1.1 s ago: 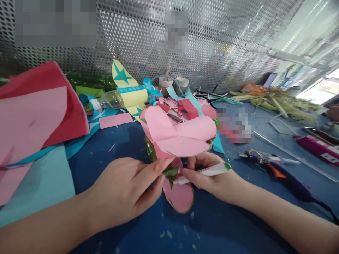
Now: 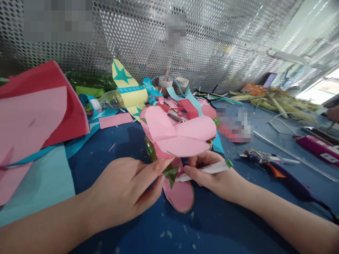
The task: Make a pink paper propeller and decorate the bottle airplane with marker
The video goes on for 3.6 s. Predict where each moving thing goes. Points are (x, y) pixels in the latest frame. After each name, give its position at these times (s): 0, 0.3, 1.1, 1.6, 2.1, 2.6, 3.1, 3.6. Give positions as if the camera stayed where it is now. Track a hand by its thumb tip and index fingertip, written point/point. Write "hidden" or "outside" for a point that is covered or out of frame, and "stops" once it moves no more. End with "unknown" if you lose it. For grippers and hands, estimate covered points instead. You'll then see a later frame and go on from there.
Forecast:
white marker with green end: (205, 171) (206, 170) (210, 162) (206, 163) stops
left hand: (159, 176)/(172, 157) (159, 177)/(171, 160) (157, 177)/(169, 158) (159, 176)/(172, 155) (157, 176)/(171, 155) (157, 177)/(166, 160) (156, 177)/(168, 160) (157, 176)/(169, 165)
right hand: (182, 169)/(195, 173) (185, 169)/(198, 171) (193, 152)/(203, 163) (187, 157)/(199, 164) stops

